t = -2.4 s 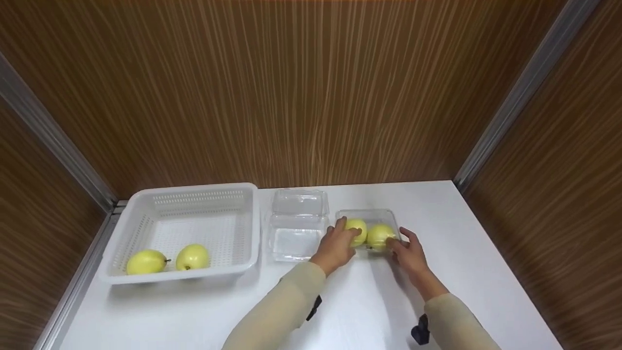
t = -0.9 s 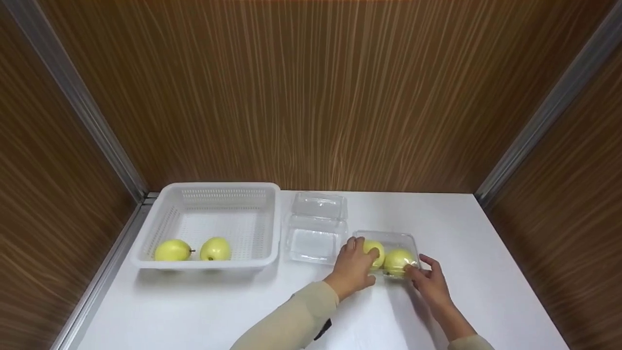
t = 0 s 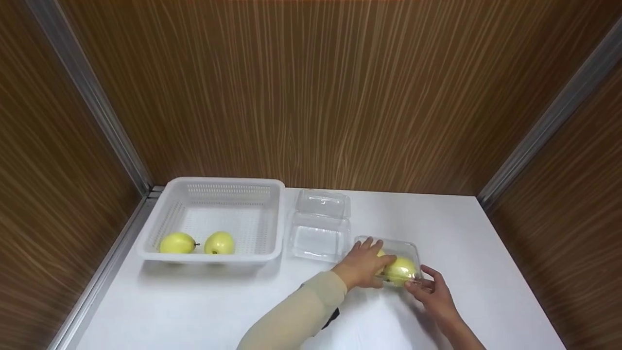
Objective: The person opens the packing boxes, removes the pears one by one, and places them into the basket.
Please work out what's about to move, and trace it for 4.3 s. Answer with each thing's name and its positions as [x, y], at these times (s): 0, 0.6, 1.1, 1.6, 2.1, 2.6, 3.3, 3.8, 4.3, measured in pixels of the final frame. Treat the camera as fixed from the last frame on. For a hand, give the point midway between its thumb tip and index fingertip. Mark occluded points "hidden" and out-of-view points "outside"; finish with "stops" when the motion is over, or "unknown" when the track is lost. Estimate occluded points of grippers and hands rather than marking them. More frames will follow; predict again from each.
right hand: [420, 270] [417, 271] [407, 267] [398, 266] [399, 267] [401, 270] [402, 268] [400, 268] [404, 263]

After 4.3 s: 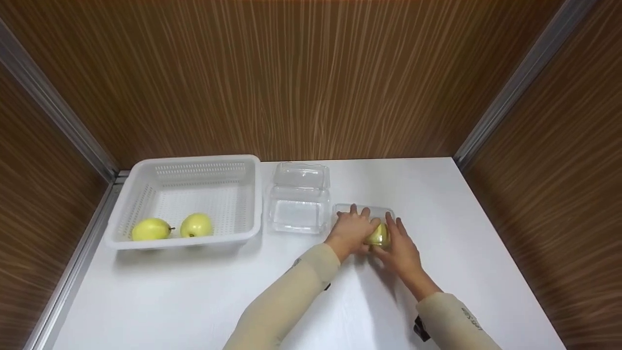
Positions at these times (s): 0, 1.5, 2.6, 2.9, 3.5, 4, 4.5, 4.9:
clear plastic clamshell box: [366, 226] [367, 229] [370, 232] [373, 237] [369, 237] [367, 235] [369, 229] [368, 227]
yellow pear: hidden [354, 234] [354, 241] [358, 254] [358, 255] [358, 255] [359, 247] [357, 245]
yellow pear: [378, 234] [373, 232] [384, 243] [390, 257] [389, 257] [388, 259] [387, 252] [386, 248]
left hand: [378, 233] [372, 223] [370, 195] [366, 188] [365, 206] [368, 252] [361, 245] [360, 244]
right hand: [384, 228] [379, 226] [392, 202] [393, 196] [390, 206] [387, 226] [388, 223] [385, 235]

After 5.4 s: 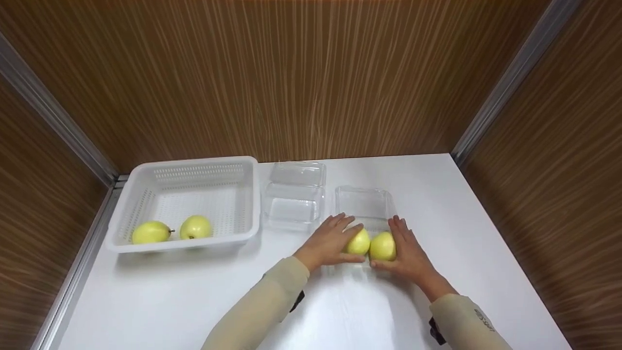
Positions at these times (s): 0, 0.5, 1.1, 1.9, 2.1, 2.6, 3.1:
yellow pear: [357, 242] [357, 244] [354, 236] [356, 223] [356, 226] [356, 227] hidden
left hand: [367, 240] [368, 239] [365, 232] [366, 219] stops
right hand: [386, 238] [409, 240] [398, 254] stops

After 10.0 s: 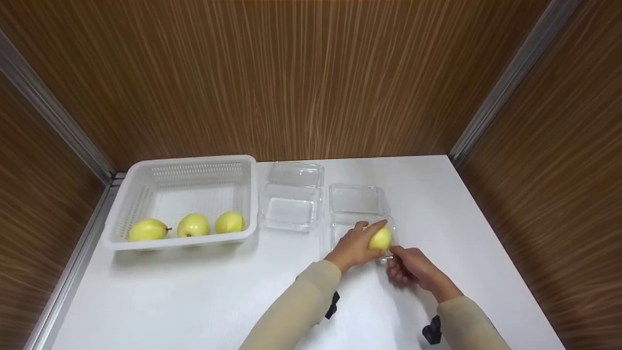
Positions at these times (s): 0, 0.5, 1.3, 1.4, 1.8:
yellow pear: [377, 238] [376, 237] [348, 210] [339, 203] hidden
left hand: [390, 234] [387, 234] [359, 209] [350, 203] unknown

